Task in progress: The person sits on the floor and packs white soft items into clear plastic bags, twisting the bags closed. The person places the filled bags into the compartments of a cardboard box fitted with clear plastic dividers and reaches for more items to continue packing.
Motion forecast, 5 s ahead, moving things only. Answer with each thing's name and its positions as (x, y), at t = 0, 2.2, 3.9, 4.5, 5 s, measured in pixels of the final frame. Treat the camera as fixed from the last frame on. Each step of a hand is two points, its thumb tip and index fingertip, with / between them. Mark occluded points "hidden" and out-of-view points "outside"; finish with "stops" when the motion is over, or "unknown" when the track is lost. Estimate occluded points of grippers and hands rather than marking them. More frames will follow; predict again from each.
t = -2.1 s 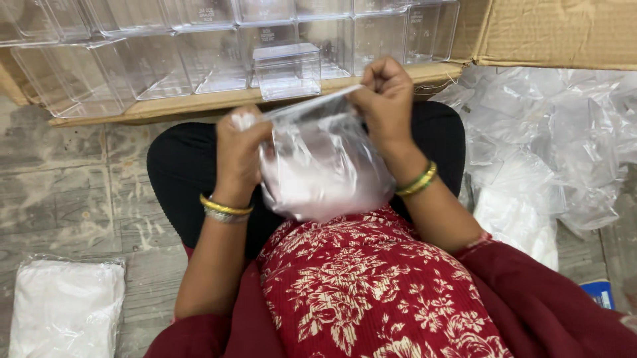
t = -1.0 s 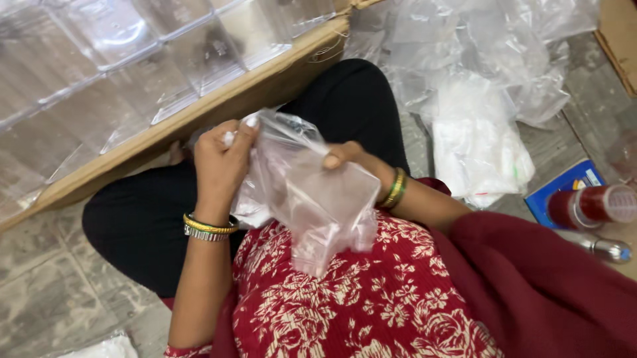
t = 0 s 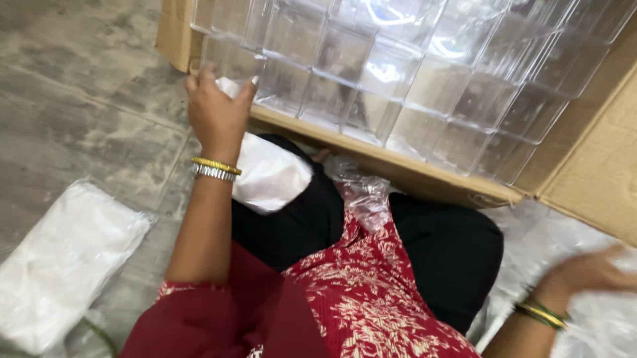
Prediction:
bunch of white plastic bags: (267, 169) (265, 166) (323, 182) (346, 186) (361, 156)
clear plastic bag: hidden hidden hidden (370, 175) (376, 154)
left hand: (257, 82)/(212, 59) (320, 73)/(301, 55) (335, 124)/(335, 105) (364, 125)/(353, 115) (366, 75)/(368, 87)
right hand: (596, 216)/outside (415, 79)/(430, 72) (417, 43)/(439, 32) (414, 136)/(414, 124) (422, 106)/(421, 110)

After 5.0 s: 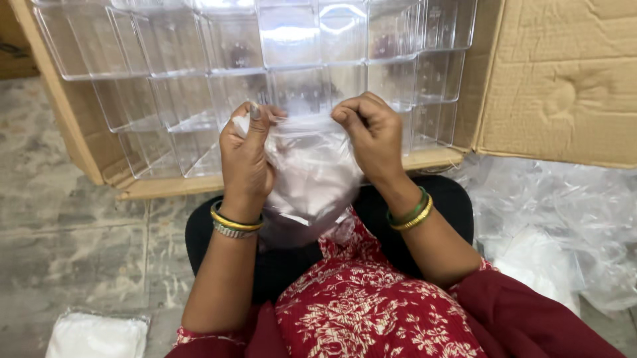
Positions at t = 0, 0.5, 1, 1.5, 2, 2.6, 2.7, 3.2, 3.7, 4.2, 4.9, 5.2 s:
bunch of white plastic bags: (299, 184) (306, 172) (302, 116) (332, 223) (350, 222) (352, 209) (349, 207) (337, 215) (323, 215) (309, 211) (288, 173) (296, 171)
clear plastic bag: (314, 174) (345, 138) (309, 80) (429, 194) (533, 200) hidden hidden hidden hidden hidden hidden hidden
clear plastic bag: hidden hidden hidden hidden hidden hidden hidden hidden (339, 192) (322, 192) (325, 153) (314, 149)
clear plastic container: hidden (289, 32) (304, 27) (425, 189) (540, 204) hidden hidden hidden hidden hidden hidden hidden
left hand: (266, 112)/(277, 119) (269, 80)/(268, 86) (259, 11)/(267, 21) (363, 154)/(367, 161) (367, 192)/(362, 159) (351, 188)/(357, 176) (351, 183)/(350, 176) (332, 169)/(331, 161) (313, 166)/(308, 156) (290, 155)/(290, 150) (274, 98)/(267, 98) (275, 95)/(270, 83)
right hand: (335, 111)/(338, 114) (373, 30)/(380, 21) (351, 11)/(346, 5) (393, 193)/(378, 186) (580, 219)/(578, 217) (563, 184)/(604, 186) (585, 172)/(608, 173) (620, 192)/outside (358, 163)/(358, 156) (348, 150)/(345, 143) (331, 85)/(329, 64) (342, 95)/(331, 68)

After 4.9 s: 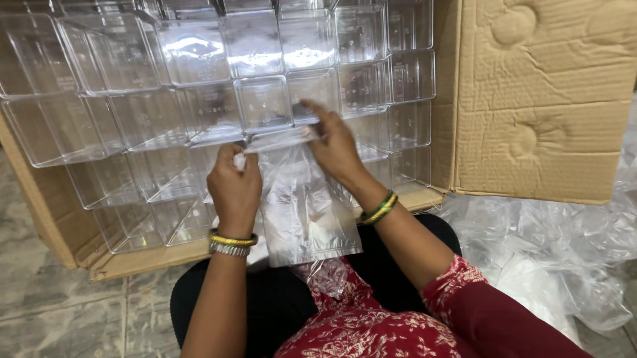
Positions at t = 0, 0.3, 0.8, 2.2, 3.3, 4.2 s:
bunch of white plastic bags: (274, 229) (281, 228) (320, 260) (326, 267) (311, 273) (273, 284)
clear plastic bag: (309, 204) (297, 203) (352, 242) hidden hidden hidden
clear plastic container: (277, 149) (286, 148) (349, 221) hidden hidden hidden
cardboard box flap: (542, 104) (542, 104) (542, 104) (536, 121) (533, 155) (498, 170)
left hand: (254, 156)/(246, 156) (254, 155)/(248, 144) (306, 203)/(315, 196) (319, 225)/(321, 214) (297, 228)/(292, 217) (238, 223)/(238, 219)
right hand: (308, 138)/(305, 118) (320, 148)/(307, 124) (379, 187)/(351, 173) (597, 174)/(624, 180) (551, 204)/(555, 192) (305, 210)/(302, 199)

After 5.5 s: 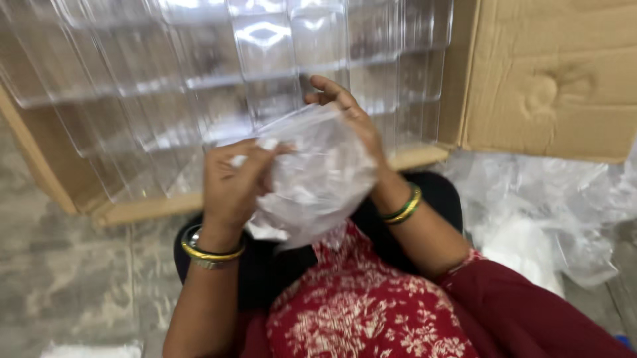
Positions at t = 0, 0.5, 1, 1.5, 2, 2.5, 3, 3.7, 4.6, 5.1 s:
bunch of white plastic bags: (279, 204) (310, 250) (334, 209) (338, 213) (317, 223) (303, 227) (306, 230) (285, 207) (330, 238) (332, 227)
clear plastic bag: (318, 171) (400, 230) hidden hidden hidden hidden hidden hidden hidden hidden
clear plastic bag: hidden hidden hidden hidden hidden (308, 227) (313, 232) (305, 199) (470, 217) (564, 215)
clear plastic container: hidden hidden hidden hidden (299, 153) (299, 153) (299, 153) (291, 152) (458, 204) (490, 210)
left hand: (265, 150)/(278, 158) (343, 185)/(335, 180) (307, 167)/(310, 143) (318, 181)/(312, 141) (297, 181)/(284, 161) (297, 189)/(284, 176) (280, 183)/(290, 183) (269, 146)/(263, 142) (372, 201)/(357, 186) (339, 182)/(344, 169)
right hand: (322, 121)/(308, 96) (444, 200)/(427, 188) (587, 186)/(599, 204) (383, 177)/(388, 173) (345, 165)/(340, 163) (331, 177)/(328, 167) (342, 164)/(338, 177) (325, 142)/(312, 122) (481, 201)/(475, 194) (570, 181)/(613, 201)

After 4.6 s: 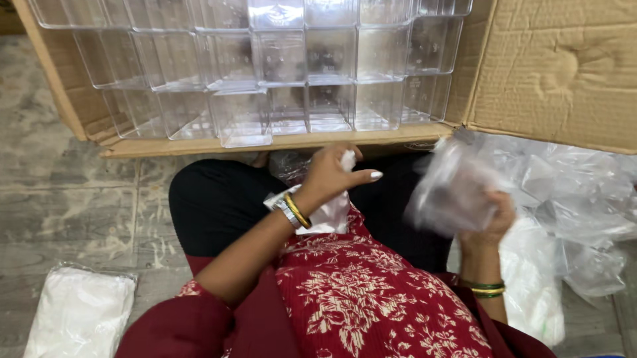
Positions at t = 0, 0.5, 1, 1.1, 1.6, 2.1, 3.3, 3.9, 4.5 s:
bunch of white plastic bags: (323, 207) (325, 194) (314, 176) (302, 179) (251, 182) (262, 217) (294, 211) (321, 213) (311, 207)
clear plastic bag: (456, 187) (552, 191) (552, 191) (552, 191) hidden hidden hidden hidden hidden
clear plastic bag: hidden hidden hidden hidden (291, 171) (310, 172) (393, 193) (551, 174) hidden
clear plastic container: (460, 191) (487, 193) (539, 198) (539, 198) hidden hidden hidden hidden hidden
cardboard box flap: (559, 70) (559, 70) (559, 70) (559, 70) (559, 70) (559, 70) (559, 70) (559, 70) (436, 77)
left hand: (370, 175)/(358, 159) (338, 149)/(345, 138) (308, 149)/(306, 121) (291, 150)/(284, 126) (240, 151)/(230, 144) (233, 166)/(238, 179) (322, 148)/(322, 148) (332, 172)/(331, 149) (314, 164)/(320, 156)
right hand: (488, 193)/(483, 187) (591, 186)/(636, 212) (330, 145)/(327, 132) (322, 144)/(318, 124) (292, 136)/(288, 124) (313, 103)/(308, 116) (364, 177)/(344, 165) (521, 185)/(572, 189) (368, 121)/(385, 111)

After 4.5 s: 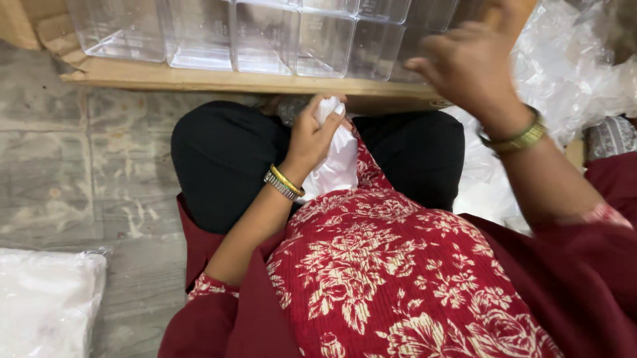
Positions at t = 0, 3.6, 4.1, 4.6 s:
bunch of white plastic bags: (333, 159) (319, 116) (314, 115) (315, 112)
cardboard box flap: (503, 25) outside stops
left hand: (342, 111)/(346, 102) (327, 50)/(313, 39) (303, 40)/(298, 40) (303, 42)/(295, 37)
right hand: (416, 66)/(435, 56) (388, 4)/outside unknown

